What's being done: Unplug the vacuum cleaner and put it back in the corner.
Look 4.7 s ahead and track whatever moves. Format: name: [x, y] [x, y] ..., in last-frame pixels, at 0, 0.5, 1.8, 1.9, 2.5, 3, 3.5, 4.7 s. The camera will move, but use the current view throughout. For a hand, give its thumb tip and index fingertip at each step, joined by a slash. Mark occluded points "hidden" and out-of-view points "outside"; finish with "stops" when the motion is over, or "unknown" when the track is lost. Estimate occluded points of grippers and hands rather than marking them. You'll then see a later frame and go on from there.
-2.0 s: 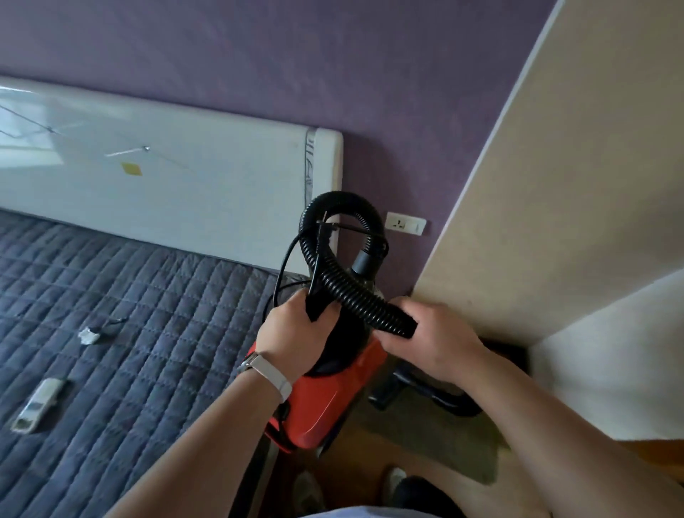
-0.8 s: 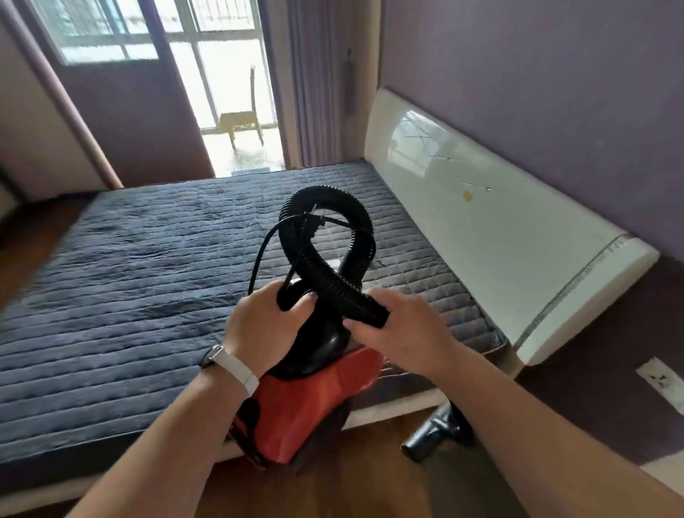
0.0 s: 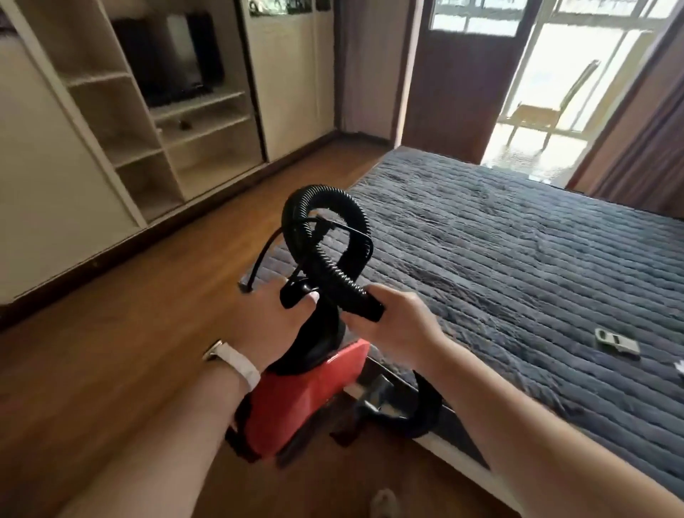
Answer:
red and black vacuum cleaner: [305, 376] [218, 298] [38, 197] [47, 189] [101, 135] [143, 115] [176, 99] [266, 73]
left hand: [317, 287]/[302, 287] [208, 241]/[196, 253] [41, 161]/[35, 171] [47, 154]/[44, 165] [104, 112]/[99, 117] [153, 95]/[147, 99] [190, 82]/[185, 86] [278, 61]/[276, 62]
right hand: [344, 317]/[363, 318] [234, 250]/[236, 243] [76, 171]/[81, 168] [80, 166]/[83, 162] [122, 117]/[126, 115] [167, 102]/[171, 101] [200, 92]/[205, 91] [283, 67]/[287, 68]

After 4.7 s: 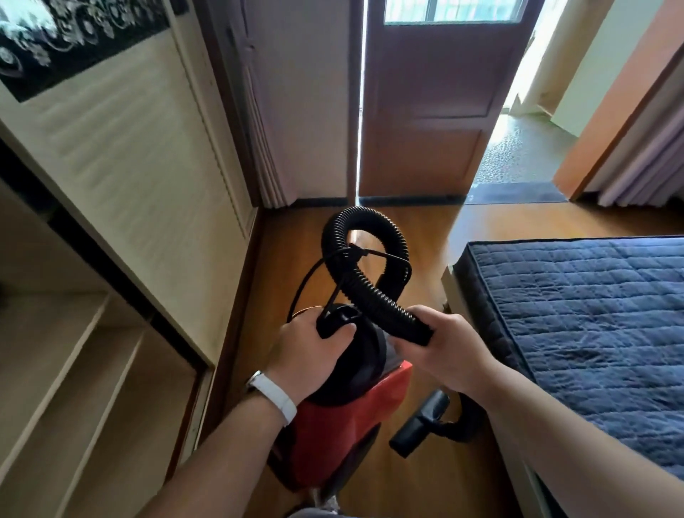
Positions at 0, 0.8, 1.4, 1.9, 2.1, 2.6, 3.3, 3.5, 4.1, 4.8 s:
red and black vacuum cleaner: [338, 408] [368, 197] [407, 126] [415, 94] [424, 85] [469, 84] [536, 69] [553, 65] [611, 70] outside
left hand: [349, 323]/[342, 330] [379, 159]/[372, 166] [418, 98]/[413, 101] [434, 77]/[430, 77] [445, 71]/[444, 69] [489, 73]/[484, 76] [557, 60]/[551, 64] [575, 61]/[572, 59] [640, 62]/[636, 68] outside
right hand: [392, 342]/[397, 330] [402, 169]/[405, 169] [437, 108]/[439, 107] [446, 82]/[448, 83] [456, 79]/[458, 79] [496, 74]/[499, 79] [563, 63]/[567, 58] [580, 62]/[583, 57] [639, 69]/[641, 72] outside

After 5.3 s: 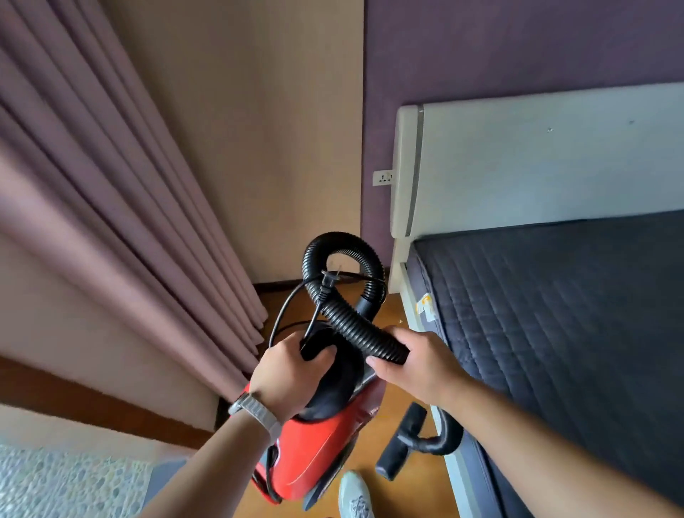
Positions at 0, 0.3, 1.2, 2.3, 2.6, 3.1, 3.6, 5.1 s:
red and black vacuum cleaner: [318, 422] [312, 336] [330, 269] [334, 336] [340, 343] [336, 347] [335, 345] [332, 341]
left hand: [332, 344]/[321, 341] [328, 282]/[319, 286] [332, 245]/[329, 250] [336, 311]/[333, 313] [339, 317]/[336, 321] [338, 319]/[336, 323] [336, 317]/[333, 320] [329, 294]/[323, 294]
right hand: [370, 362]/[376, 355] [360, 292]/[360, 285] [351, 247]/[353, 246] [350, 312]/[353, 310] [351, 323]/[355, 318] [349, 326]/[349, 322] [346, 324]/[346, 319] [328, 345]/[323, 337]

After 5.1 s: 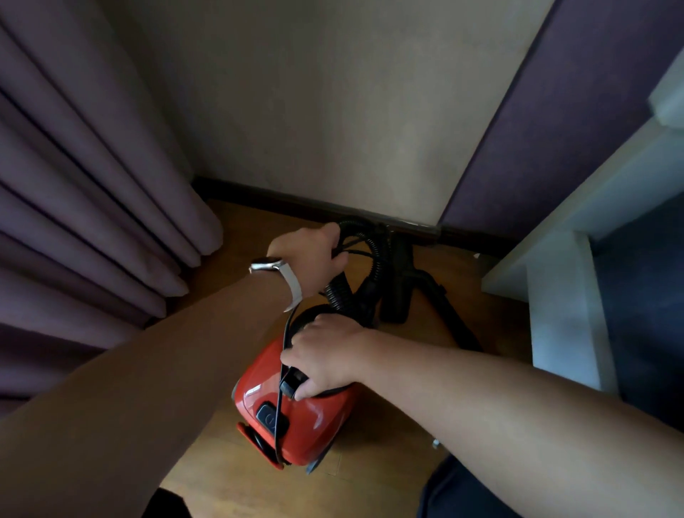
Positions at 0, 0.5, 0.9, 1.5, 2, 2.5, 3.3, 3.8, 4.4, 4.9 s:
red and black vacuum cleaner: [305, 390] [305, 384] [301, 388] [304, 387] [295, 383] [310, 379] [309, 383] [304, 357] [302, 351] [289, 368]
left hand: [346, 247]/[331, 242] [303, 215]/[296, 220] [270, 280]/[266, 290] [212, 398]/[211, 408] [230, 398]/[238, 366] [220, 408]/[233, 380] [221, 380]/[230, 389] [207, 405]/[226, 410] [223, 417]/[210, 436] [220, 390]/[212, 381]
right hand: [290, 395]/[291, 362] [293, 390]/[306, 364] [293, 389]/[305, 360] [298, 392]/[310, 363] [291, 381]/[307, 359] [302, 382]/[331, 353] [298, 384]/[328, 352] [300, 344]/[332, 322] [300, 326]/[333, 308] [289, 374]/[314, 339]

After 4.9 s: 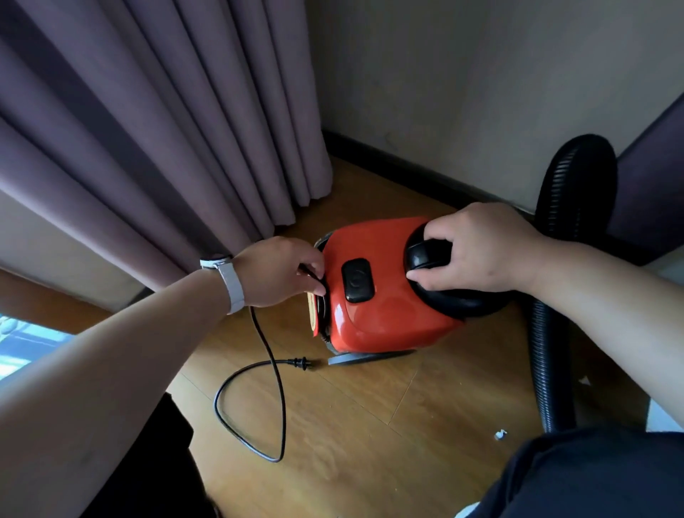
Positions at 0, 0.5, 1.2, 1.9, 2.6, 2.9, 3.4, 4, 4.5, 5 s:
red and black vacuum cleaner: [398, 283] [403, 293] [421, 269] [414, 275] [413, 284] [420, 276] [420, 267] [426, 277] [424, 279] [415, 287]
left hand: [327, 289]/[321, 280] [313, 263]/[313, 267] [317, 306]/[309, 316] [335, 263]/[337, 259] [308, 265]/[318, 267] [313, 279]/[329, 285] [316, 284]/[320, 289] [329, 322]/[310, 328] [332, 302]/[320, 312] [337, 300]/[322, 293]
right hand: [409, 276]/[431, 260] [420, 280]/[443, 264] [433, 245]/[468, 241] [424, 266]/[454, 253] [430, 266]/[460, 254] [437, 245]/[476, 243] [434, 243]/[470, 241] [435, 241]/[472, 242] [430, 250]/[464, 241] [423, 272]/[453, 261]

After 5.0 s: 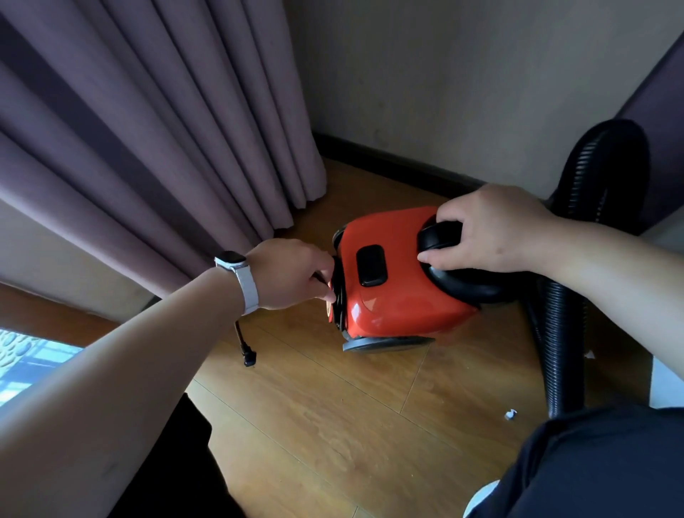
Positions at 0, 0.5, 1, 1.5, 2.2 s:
red and black vacuum cleaner: [411, 272] [413, 290] [415, 281] [422, 287] [419, 290]
left hand: [337, 292]/[323, 287] [320, 265]/[328, 264] [313, 275]/[330, 272] [344, 314]/[361, 308] [353, 330]/[363, 326]
right hand: [417, 256]/[445, 244] [419, 270]/[451, 252] [423, 250]/[457, 242] [410, 263]/[450, 254] [402, 262]/[436, 259]

